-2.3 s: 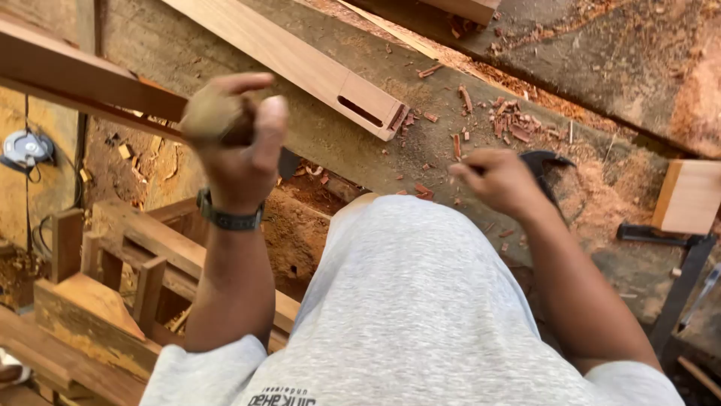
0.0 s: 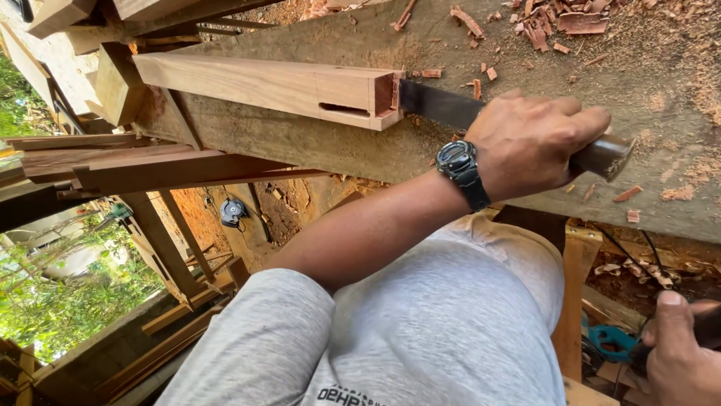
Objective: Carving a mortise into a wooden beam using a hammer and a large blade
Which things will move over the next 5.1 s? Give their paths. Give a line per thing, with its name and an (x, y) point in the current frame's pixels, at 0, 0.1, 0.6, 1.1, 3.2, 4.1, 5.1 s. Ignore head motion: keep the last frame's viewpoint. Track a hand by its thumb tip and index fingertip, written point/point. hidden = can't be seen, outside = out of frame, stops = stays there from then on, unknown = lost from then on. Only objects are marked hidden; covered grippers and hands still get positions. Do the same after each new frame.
wide chisel with wooden handle: (513, 126) (516, 123) (511, 123) (500, 127) (538, 163) (501, 126) (504, 119)
black claw hammer: (693, 336) (696, 333) (663, 255) (620, 228) hidden (708, 321) (698, 315)
left hand: (580, 150)/(585, 134) (585, 144)/(586, 129) (579, 150)/(580, 131) (558, 155)/(565, 134) (629, 195)/(629, 176) (561, 137)/(568, 127) (562, 131)/(573, 114)
right hand: (656, 300)/(654, 334) (672, 286)/(662, 325) (579, 262)/(587, 284) (558, 260)/(565, 282) outside (665, 289)/(676, 296) (668, 284)/(675, 283)

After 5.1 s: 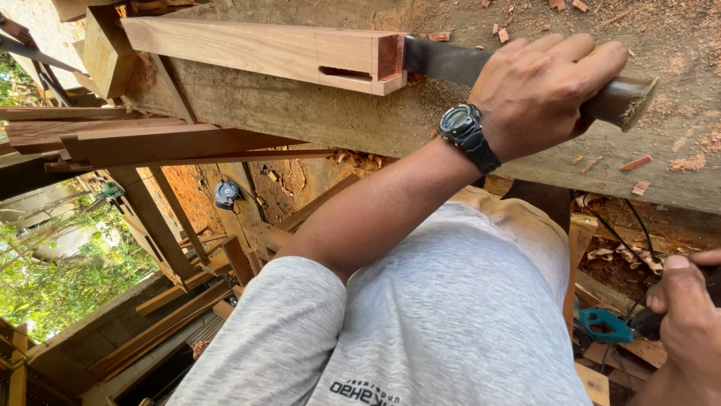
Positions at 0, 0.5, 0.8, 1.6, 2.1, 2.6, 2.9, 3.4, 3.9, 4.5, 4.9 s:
wide chisel with wooden handle: (526, 79) (523, 81) (519, 80) (513, 102) (528, 94) (526, 90) (530, 82) (526, 87) (527, 89) (528, 89) (531, 135)
black claw hammer: (710, 288) (656, 213) (642, 195) (688, 230) (693, 237) (684, 236) (688, 243) (687, 246) (675, 223) (665, 206) (684, 200)
left hand: (588, 92)/(603, 70) (594, 91)/(597, 73) (592, 86)/(599, 68) (634, 133)/(631, 112) (614, 98)/(613, 96) (593, 93)/(601, 90) (593, 80)/(606, 73) (595, 86)/(600, 83) (590, 86)/(597, 84) (591, 87)/(598, 85) (630, 164)/(626, 149)
right hand: (680, 257)/(687, 257) (579, 233)/(588, 239) (580, 227)/(586, 229) (608, 233)/(617, 238) (623, 236)/(631, 244) (617, 235)/(623, 243) (621, 240)/(625, 249) (620, 237)/(629, 247) (595, 232)/(599, 238) (572, 228)/(583, 230) (592, 233)/(601, 233)

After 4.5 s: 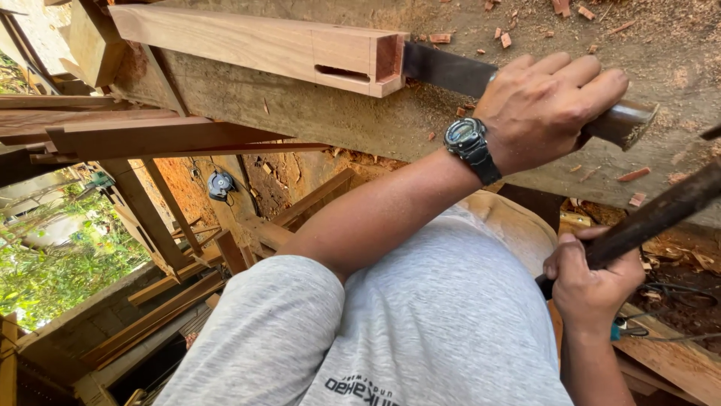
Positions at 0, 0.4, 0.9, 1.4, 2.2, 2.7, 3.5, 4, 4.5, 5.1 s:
wide chisel with wooden handle: (527, 94) (529, 142) (534, 86) (537, 80) (538, 77) (532, 78) (319, 78) (252, 94) (240, 100) (280, 107)
black claw hammer: (659, 214) (678, 209) (685, 222) (676, 226) (679, 234) (634, 184) outside (332, 130) (350, 159) (265, 164)
left hand: (592, 94)/(599, 93) (628, 175)/(624, 159) (628, 89)/(617, 87) (608, 80)/(612, 80) (609, 73)/(617, 69) (605, 72)/(613, 69) (397, 62)/(400, 44) (313, 70)/(317, 64) (317, 90)/(329, 83) (337, 73)/(337, 59)
right hand: (566, 233)/(577, 236) (586, 239)/(595, 239) (599, 238)/(608, 245) (601, 238)/(608, 244) (603, 237)/(607, 244) (564, 227)/(572, 228) (660, 225)/(676, 220) (501, 283)/(499, 149) (470, 252)/(397, 160) (457, 327)/(413, 183)

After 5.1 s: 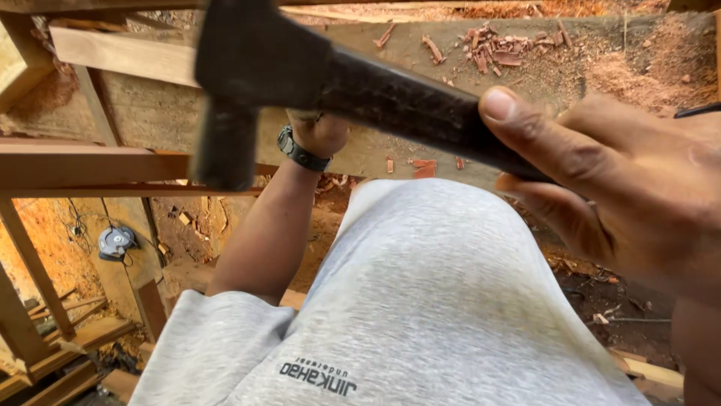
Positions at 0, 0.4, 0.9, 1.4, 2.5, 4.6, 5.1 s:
wide chisel with wooden handle: (304, 115) (322, 116) (348, 81) (211, 34) (299, 150) hidden (251, 98)
black claw hammer: (394, 101) (371, 142) (374, 107) (568, 112) (577, 151) (569, 140) (578, 149)
light wooden beam with mortise slot: (175, 64) (175, 64) (175, 64) (175, 64) (249, 105) hidden (204, 89)
left hand: (355, 92)/(355, 83) (354, 101)/(356, 104) (395, 60)/(391, 76) (276, 1)/(259, 28) (332, 133)/(324, 116) unknown
right hand: (513, 185)/(504, 89) (477, 178)/(421, 131) (477, 162)/(443, 98) (549, 141)/(571, 129) (560, 172)/(589, 154) (553, 171)/(582, 161) (561, 171)/(592, 156)

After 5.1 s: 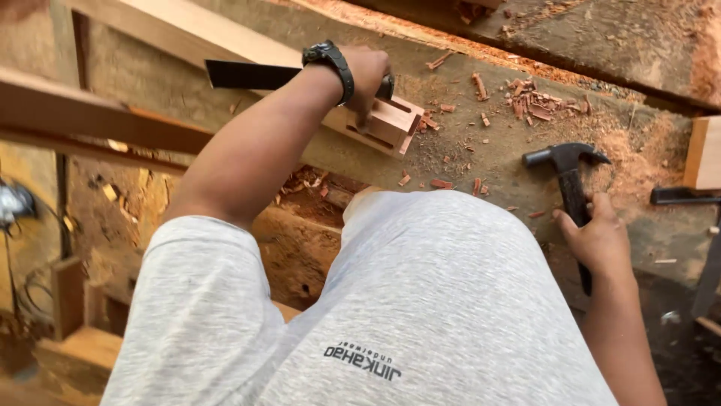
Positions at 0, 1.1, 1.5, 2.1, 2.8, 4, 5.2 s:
wide chisel with wooden handle: (299, 79) (492, 160) (484, 153) (483, 172) (485, 154) (486, 154) hidden
black claw hammer: (573, 197) (592, 291) (538, 245) (555, 255) (546, 246) (564, 252) (531, 162)
light wooden beam with mortise slot: (248, 54) (267, 42) stops
left hand: (364, 134)/(377, 87) (552, 190)/(559, 178) (537, 183)/(544, 167) (531, 213)/(537, 198) (534, 179)/(547, 162) (534, 181)/(540, 167) (375, 137)/(380, 125)
right hand: (558, 214)/(582, 206) (547, 278)/(545, 295) (516, 242)/(511, 262) (517, 247)/(515, 265) (514, 241)/(516, 259) (513, 241)/(513, 256) (564, 201)/(603, 148)

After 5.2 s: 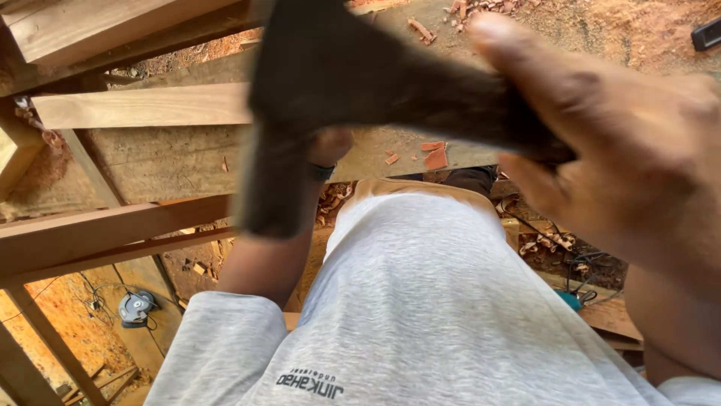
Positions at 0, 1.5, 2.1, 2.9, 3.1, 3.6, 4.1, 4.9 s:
wide chisel with wooden handle: hidden hidden (316, 95) (191, 61) (253, 115) (285, 155) (298, 175) (274, 148)
black claw hammer: (434, 96) (411, 104) (386, 116) (550, 57) (555, 93) (542, 93) (535, 105) (535, 105)
light wooden beam with mortise slot: (203, 105) (203, 105) (203, 105) (203, 105) (203, 105) (191, 121) (192, 141) (155, 150)
left hand: (342, 133)/(338, 120) (351, 79)/(341, 84) (361, 74)/(354, 89) (278, 29)/(251, 31) (335, 122)/(314, 30) (321, 126)/(317, 110) (319, 154)/(318, 139) (299, 144)/(283, 125)
right hand: (501, 120)/(495, 39) (468, 129)/(418, 50) (455, 119)/(396, 57) (534, 98)/(555, 70) (548, 124)/(568, 97) (518, 103)/(533, 84) (378, 122)/(380, 104) (465, 121)/(463, 109)

